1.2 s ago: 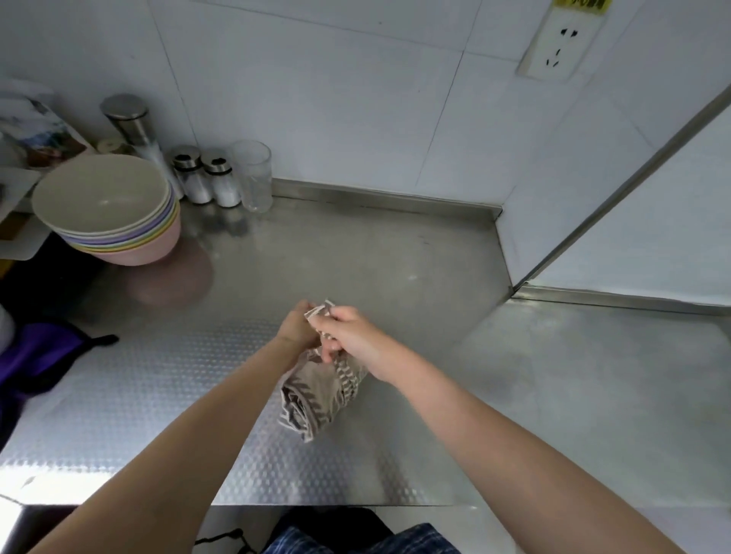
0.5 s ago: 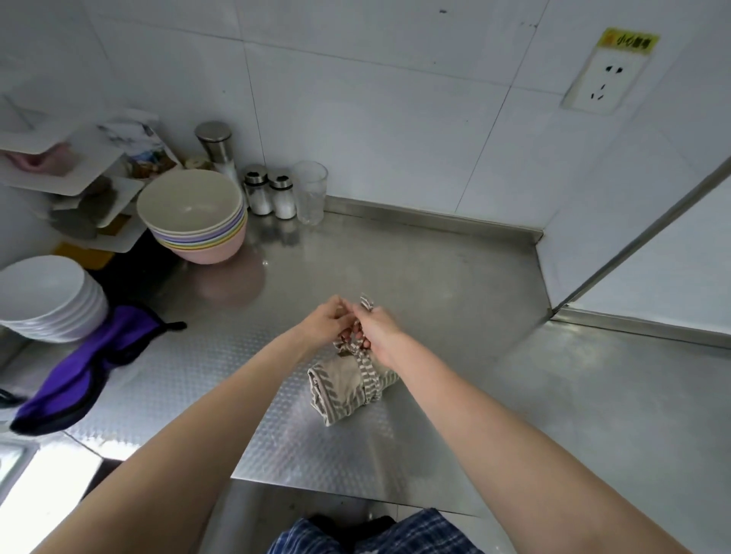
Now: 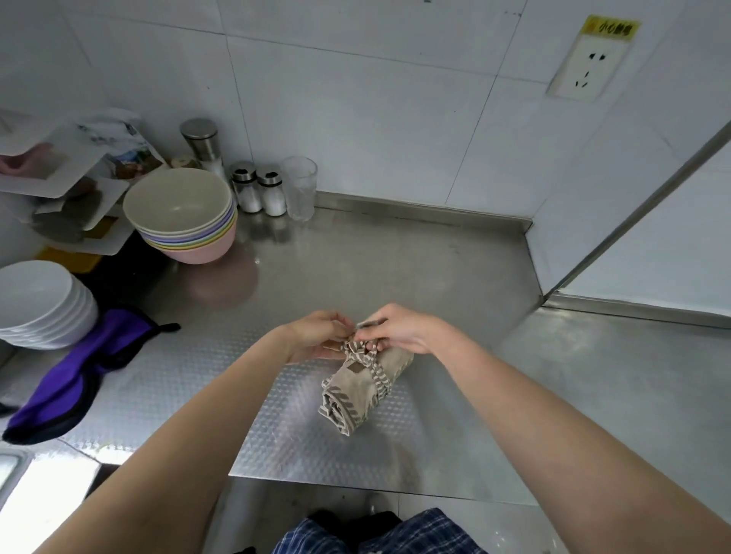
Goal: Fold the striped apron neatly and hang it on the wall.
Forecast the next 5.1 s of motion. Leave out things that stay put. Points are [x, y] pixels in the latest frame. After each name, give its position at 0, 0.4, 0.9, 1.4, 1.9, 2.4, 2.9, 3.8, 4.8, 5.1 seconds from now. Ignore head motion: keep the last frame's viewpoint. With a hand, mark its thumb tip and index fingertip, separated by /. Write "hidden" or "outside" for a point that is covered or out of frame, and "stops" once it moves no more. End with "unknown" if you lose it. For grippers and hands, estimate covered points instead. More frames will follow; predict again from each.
rolled beige striped apron: [364, 384] [368, 386] [360, 376] [358, 380] [366, 376] [364, 368] [382, 325] outside hidden hidden
left hand: [350, 334]/[354, 329] [355, 321]/[357, 333] [339, 315]/[341, 319] [347, 307]/[349, 313] [368, 345]/[364, 328] [359, 326]/[350, 323] [362, 332]/[368, 294] outside unknown
right hand: [355, 339]/[350, 339] [366, 323]/[351, 321] [344, 355]/[361, 344] [350, 357]/[369, 347] [354, 343]/[362, 345] [351, 333]/[370, 335] [379, 283]/[392, 287] outside unknown

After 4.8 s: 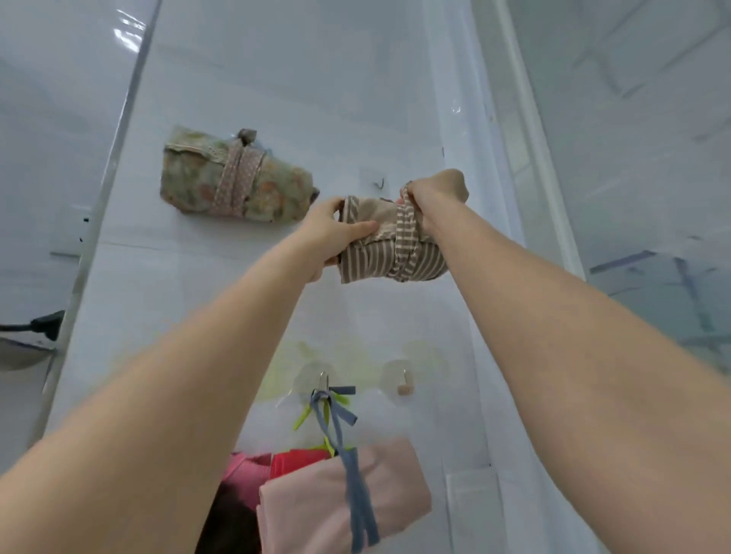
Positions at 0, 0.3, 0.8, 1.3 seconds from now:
rolled beige striped apron: [392, 240] [393, 214] [378, 212] [374, 225]
left hand: [378, 218]/[364, 206] [375, 194]/[362, 188] [367, 196]/[356, 196] [350, 193]/[348, 206]
right hand: [404, 198]/[409, 194] [397, 173]/[400, 172] [371, 173]/[378, 160] [381, 179]/[380, 180]

